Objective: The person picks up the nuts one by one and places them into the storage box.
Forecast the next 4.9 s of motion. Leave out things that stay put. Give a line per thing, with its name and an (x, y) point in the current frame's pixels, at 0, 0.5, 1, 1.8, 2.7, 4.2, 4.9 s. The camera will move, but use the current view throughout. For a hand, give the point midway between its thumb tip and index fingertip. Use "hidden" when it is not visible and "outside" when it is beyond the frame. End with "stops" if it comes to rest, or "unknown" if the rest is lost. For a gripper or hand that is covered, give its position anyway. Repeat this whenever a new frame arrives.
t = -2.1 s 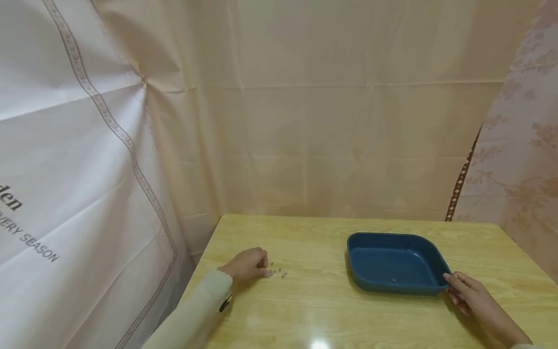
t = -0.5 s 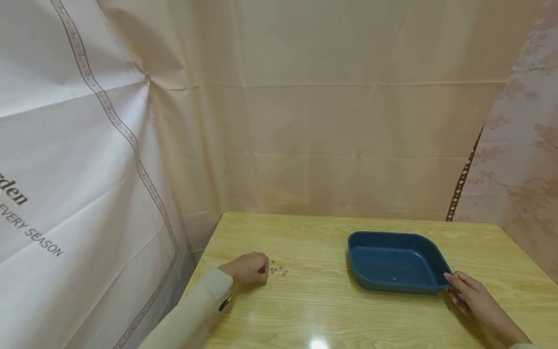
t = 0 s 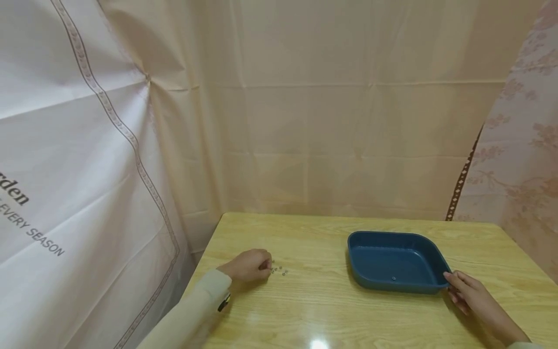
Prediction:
small metal nut: (270, 270) (273, 268) (276, 267) (284, 268) (299, 268) (318, 262) (330, 259)
left hand: (270, 271) (273, 269) (276, 269) (284, 269) (299, 269) (317, 262) (329, 260)

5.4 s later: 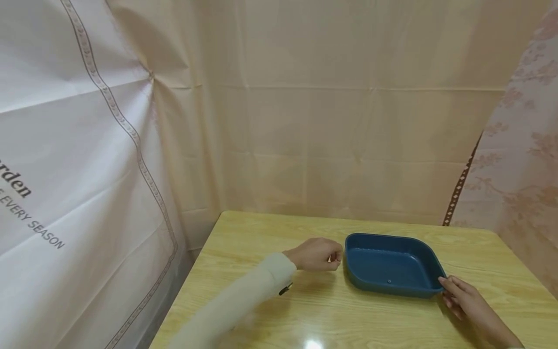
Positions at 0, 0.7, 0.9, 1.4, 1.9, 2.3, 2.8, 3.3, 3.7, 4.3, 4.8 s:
small metal nut: (339, 262) (360, 270) (362, 269) (369, 271) hidden hidden hidden (373, 262) stops
left hand: (338, 262) (359, 271) (361, 270) (370, 272) (379, 276) (381, 277) (368, 267) (354, 259) (344, 261) (324, 261) (309, 260)

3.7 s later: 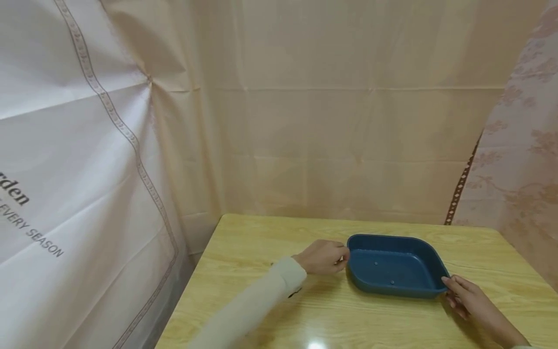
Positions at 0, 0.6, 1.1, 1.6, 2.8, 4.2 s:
left hand: (346, 263) (326, 263) (310, 262) (297, 263) (272, 266) (269, 267)

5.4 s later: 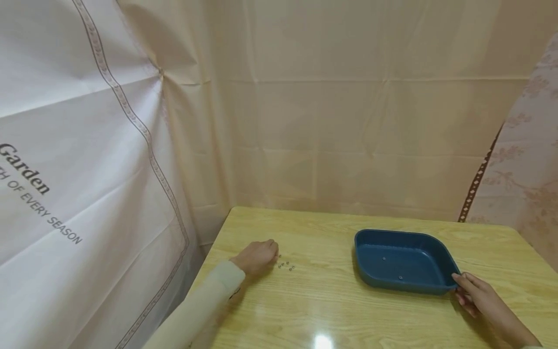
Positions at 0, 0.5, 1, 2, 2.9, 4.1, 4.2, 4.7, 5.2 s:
small metal nut: (276, 256) (281, 254) (286, 257) (293, 255) (305, 253) (325, 253) (327, 253) (337, 252) (346, 253)
left hand: (277, 256) (281, 253) (286, 258) (294, 256) (306, 254) (326, 254) (327, 253) (337, 252) (345, 253)

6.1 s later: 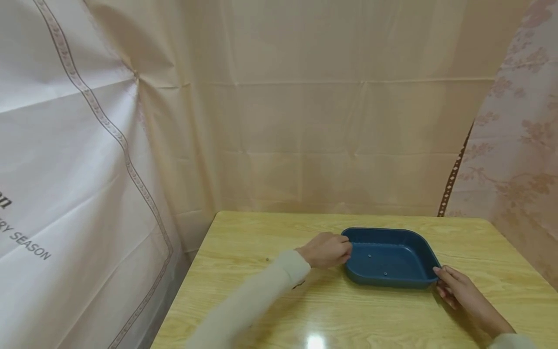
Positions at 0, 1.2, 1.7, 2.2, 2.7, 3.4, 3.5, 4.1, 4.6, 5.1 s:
small metal nut: (350, 255) hidden hidden hidden hidden (366, 263) stops
left hand: (350, 257) (367, 261) (370, 262) (369, 263) (364, 260) (330, 261) (327, 262) (302, 263) (284, 266) (279, 272)

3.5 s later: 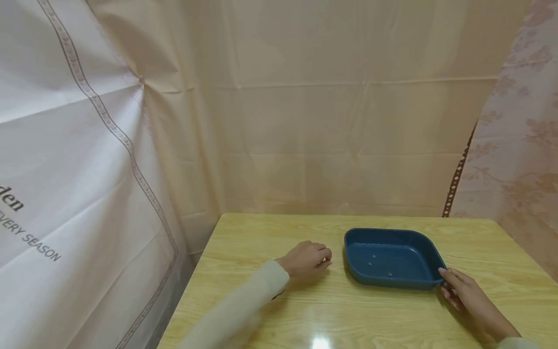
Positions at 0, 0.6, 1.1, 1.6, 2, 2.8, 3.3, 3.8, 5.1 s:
left hand: (330, 262) (305, 264) (287, 267) (282, 273) (281, 274) (273, 273) (271, 272) (270, 268) (270, 262)

